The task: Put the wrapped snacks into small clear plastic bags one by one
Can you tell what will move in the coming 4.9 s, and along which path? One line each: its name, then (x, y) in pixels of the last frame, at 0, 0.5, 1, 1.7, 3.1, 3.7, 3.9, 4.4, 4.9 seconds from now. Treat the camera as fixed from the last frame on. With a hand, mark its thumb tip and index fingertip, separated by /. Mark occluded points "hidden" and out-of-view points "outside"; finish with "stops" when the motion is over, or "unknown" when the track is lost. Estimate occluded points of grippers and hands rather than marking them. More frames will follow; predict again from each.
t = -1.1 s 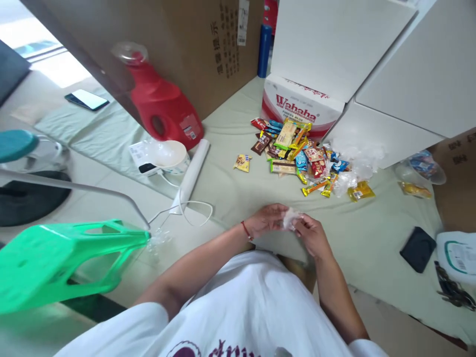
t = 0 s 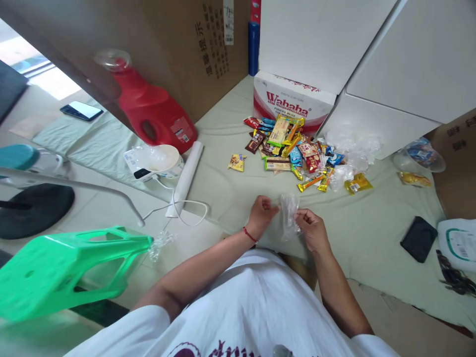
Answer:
small clear plastic bag: (290, 213) (301, 213) (291, 204) (286, 206) (299, 219) (291, 222) (292, 218) (285, 216) (281, 212)
left hand: (282, 206)/(275, 205) (273, 198)/(269, 203) (271, 199)/(266, 203) (258, 192)/(253, 198) (283, 207)/(276, 209) (302, 211)/(297, 214) (289, 202)/(292, 208) (266, 195)/(269, 199) (253, 186)/(255, 193)
right hand: (294, 214)/(294, 216) (312, 213)/(312, 214) (315, 219)/(314, 221) (322, 224)/(325, 222) (309, 210)/(312, 212) (295, 218)/(289, 218) (294, 219)/(288, 216) (302, 206)/(303, 208) (315, 209)/(317, 210)

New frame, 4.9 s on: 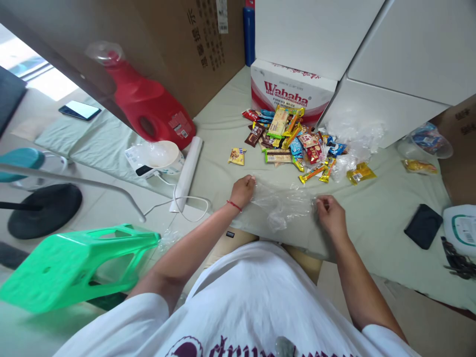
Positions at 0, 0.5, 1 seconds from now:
small clear plastic bag: (283, 204) (284, 194) (288, 205)
left hand: (255, 179)/(256, 186) (254, 173)/(256, 181) (275, 217)/(290, 199)
right hand: (318, 200)/(319, 201) (314, 213)/(308, 213) (317, 219)/(309, 219)

